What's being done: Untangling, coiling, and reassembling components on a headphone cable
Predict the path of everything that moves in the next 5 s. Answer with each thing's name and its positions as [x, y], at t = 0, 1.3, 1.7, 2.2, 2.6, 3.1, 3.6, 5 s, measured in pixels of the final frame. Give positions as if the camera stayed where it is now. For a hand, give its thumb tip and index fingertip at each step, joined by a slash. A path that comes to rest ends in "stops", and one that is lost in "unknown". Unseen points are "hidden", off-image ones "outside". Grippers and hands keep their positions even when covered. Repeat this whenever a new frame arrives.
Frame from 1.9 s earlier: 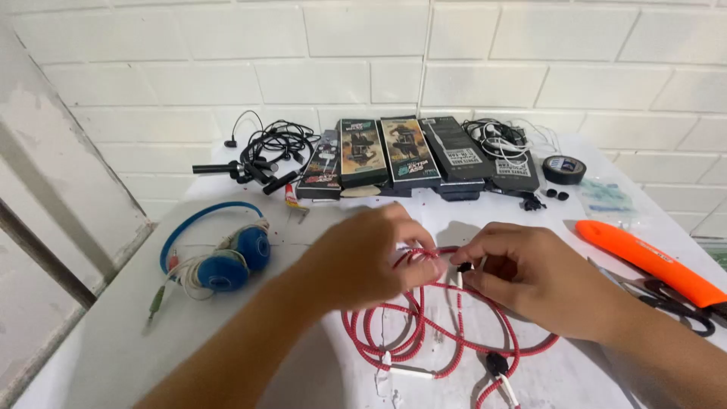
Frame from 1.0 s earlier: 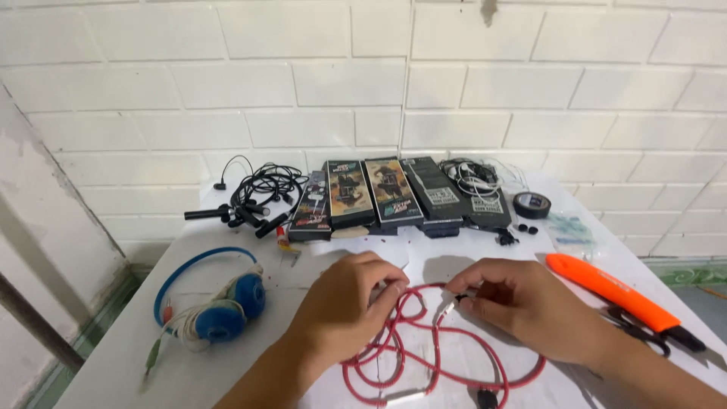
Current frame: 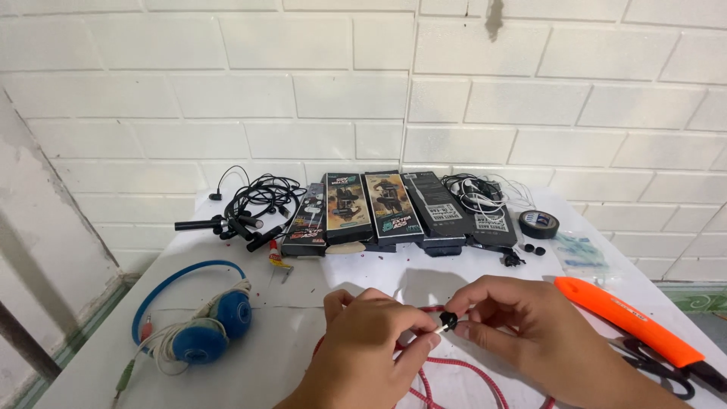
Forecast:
red braided earphone cable with black earbuds: [437, 361] [431, 356] [450, 361] [439, 362] [422, 338] [440, 332] [429, 334] [308, 324]
left hand: [434, 339]/[437, 342] [374, 281]/[390, 275] [442, 399]/[458, 374] [431, 312]/[433, 315] [390, 267]/[394, 269] [443, 304]/[443, 294] [431, 278]/[439, 276] outside
right hand: [461, 328]/[448, 320] [471, 330]/[461, 331] outside [513, 383]/[499, 383] [511, 259]/[496, 256] [461, 297]/[452, 291] [430, 328]/[428, 292] [590, 218]/[579, 259]

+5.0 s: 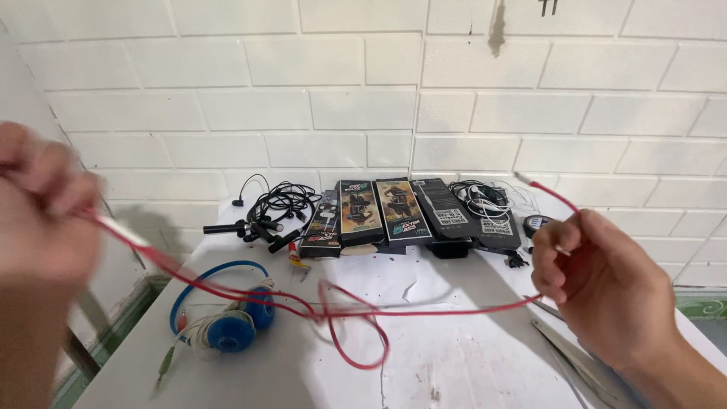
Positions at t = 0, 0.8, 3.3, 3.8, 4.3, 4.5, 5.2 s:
red braided earphone cable with black earbuds: [329, 309] [378, 353] [415, 338] [426, 364] [421, 349] [417, 353] [437, 338]
left hand: [5, 118]/[11, 115] [374, 342]/[346, 330] [358, 390]/[337, 377] [396, 348]/[393, 347] [367, 278]/[371, 302] [399, 298]/[397, 314] [362, 280]/[380, 269]
right hand: [579, 220]/[570, 256] [442, 338]/[444, 338] unknown

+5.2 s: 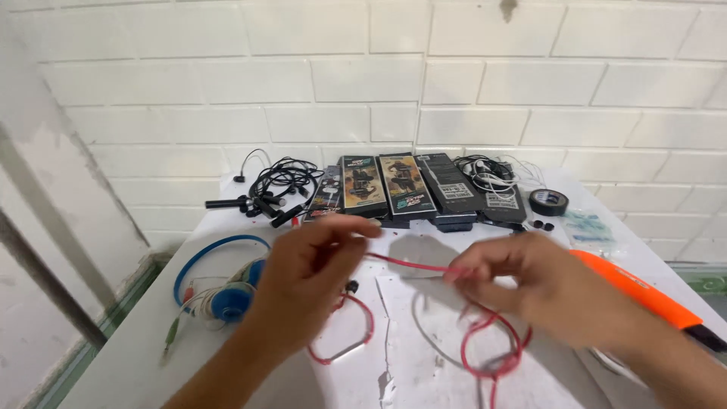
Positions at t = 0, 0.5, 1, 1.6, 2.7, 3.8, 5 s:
red braided earphone cable with black earbuds: [437, 307] [460, 293] [418, 345] [409, 337] [395, 294] [387, 301] [389, 307]
left hand: [363, 250]/[381, 239] [390, 321]/[402, 314] [400, 364]/[375, 364] [396, 354]/[388, 361] [354, 253]/[389, 267] [380, 269]/[415, 275] [386, 279]/[402, 324]
right hand: [463, 288]/[446, 288] [516, 227]/[488, 232] [431, 354]/[410, 343] [419, 342]/[413, 349] [441, 295]/[418, 283] [391, 331]/[384, 322] [438, 291]/[427, 289]

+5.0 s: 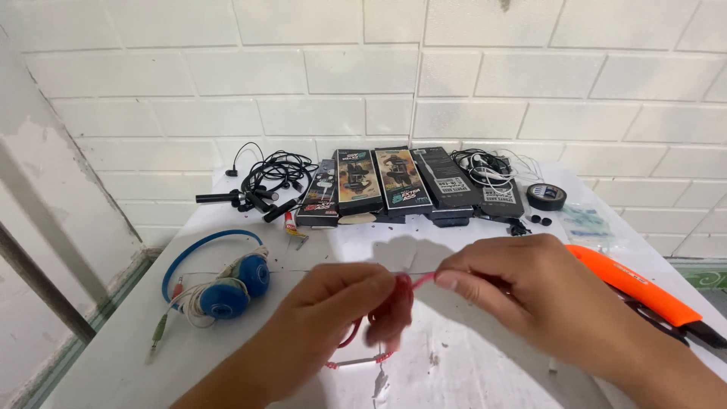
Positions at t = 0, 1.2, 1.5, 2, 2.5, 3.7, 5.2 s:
red braided earphone cable with black earbuds: [392, 304] [397, 291] [400, 305] [399, 305] [397, 300] [408, 306] [410, 305]
left hand: [389, 276]/[405, 323] [404, 283]/[415, 305] [391, 272]/[408, 327] [406, 295]/[400, 329] [395, 269]/[404, 313] [407, 290]/[429, 257] [405, 287]/[414, 278]
right hand: [443, 289]/[431, 287] [399, 339]/[401, 332] [439, 283]/[426, 282] [401, 342]/[412, 341] [403, 316]/[403, 310] [422, 278]/[402, 284] [430, 293]/[412, 265]

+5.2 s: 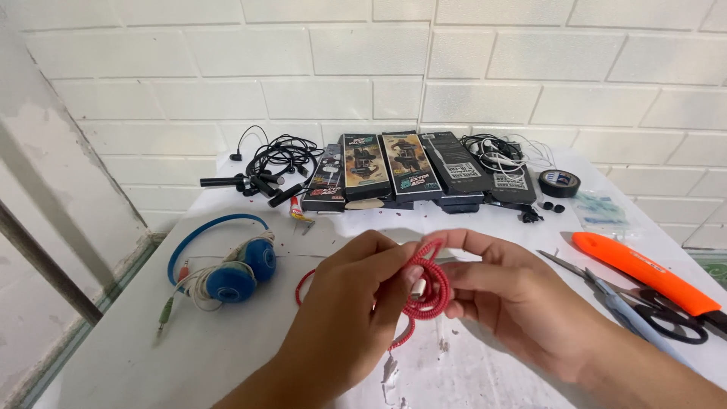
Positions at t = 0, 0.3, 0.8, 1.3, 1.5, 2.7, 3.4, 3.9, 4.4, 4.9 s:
red braided earphone cable with black earbuds: [420, 290] [411, 277] [411, 285] [416, 299] [408, 294] [422, 305] [408, 292] [406, 300] [424, 285] [421, 299]
left hand: [416, 271]/[425, 262] [403, 256]/[411, 264] [406, 262]/[418, 282] [412, 273]/[415, 241] [404, 265]/[405, 240] [431, 287]/[444, 281] [411, 255]/[418, 247] [417, 265]/[424, 257] [438, 291]/[439, 252] [432, 288]/[432, 273]
right hand: [441, 278]/[422, 249] [425, 300]/[439, 223] [411, 303]/[409, 290] [433, 307]/[422, 299] [421, 313]/[409, 293] [440, 296]/[428, 315] [421, 300]/[433, 279] [434, 280]/[432, 283] [476, 223]/[469, 224] [451, 297]/[426, 269]

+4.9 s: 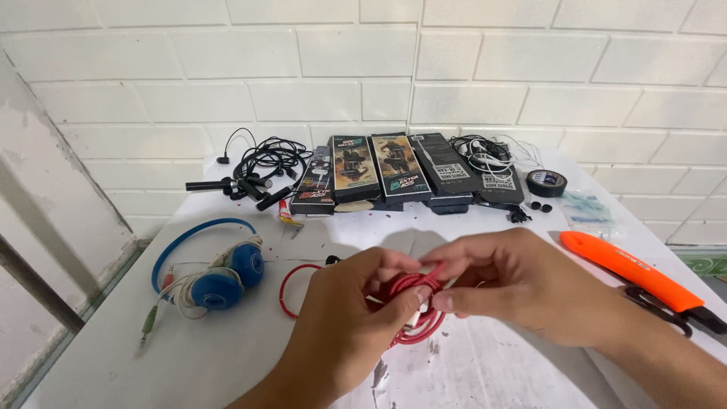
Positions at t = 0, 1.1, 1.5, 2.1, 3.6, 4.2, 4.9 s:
red braided earphone cable with black earbuds: [411, 304] [396, 281] [406, 280] [404, 291] [433, 260] stops
left hand: [421, 293]/[422, 278] [341, 278]/[341, 252] [349, 284]/[362, 248] [380, 287]/[395, 267] [434, 342]/[434, 337] [432, 347]/[436, 353] [432, 350]/[437, 353]
right hand: [441, 302]/[415, 274] [411, 290]/[397, 279] [359, 314]/[372, 318] [409, 259]/[409, 278] [472, 348]/[474, 354] [467, 357]/[465, 357] [462, 352]/[467, 357]

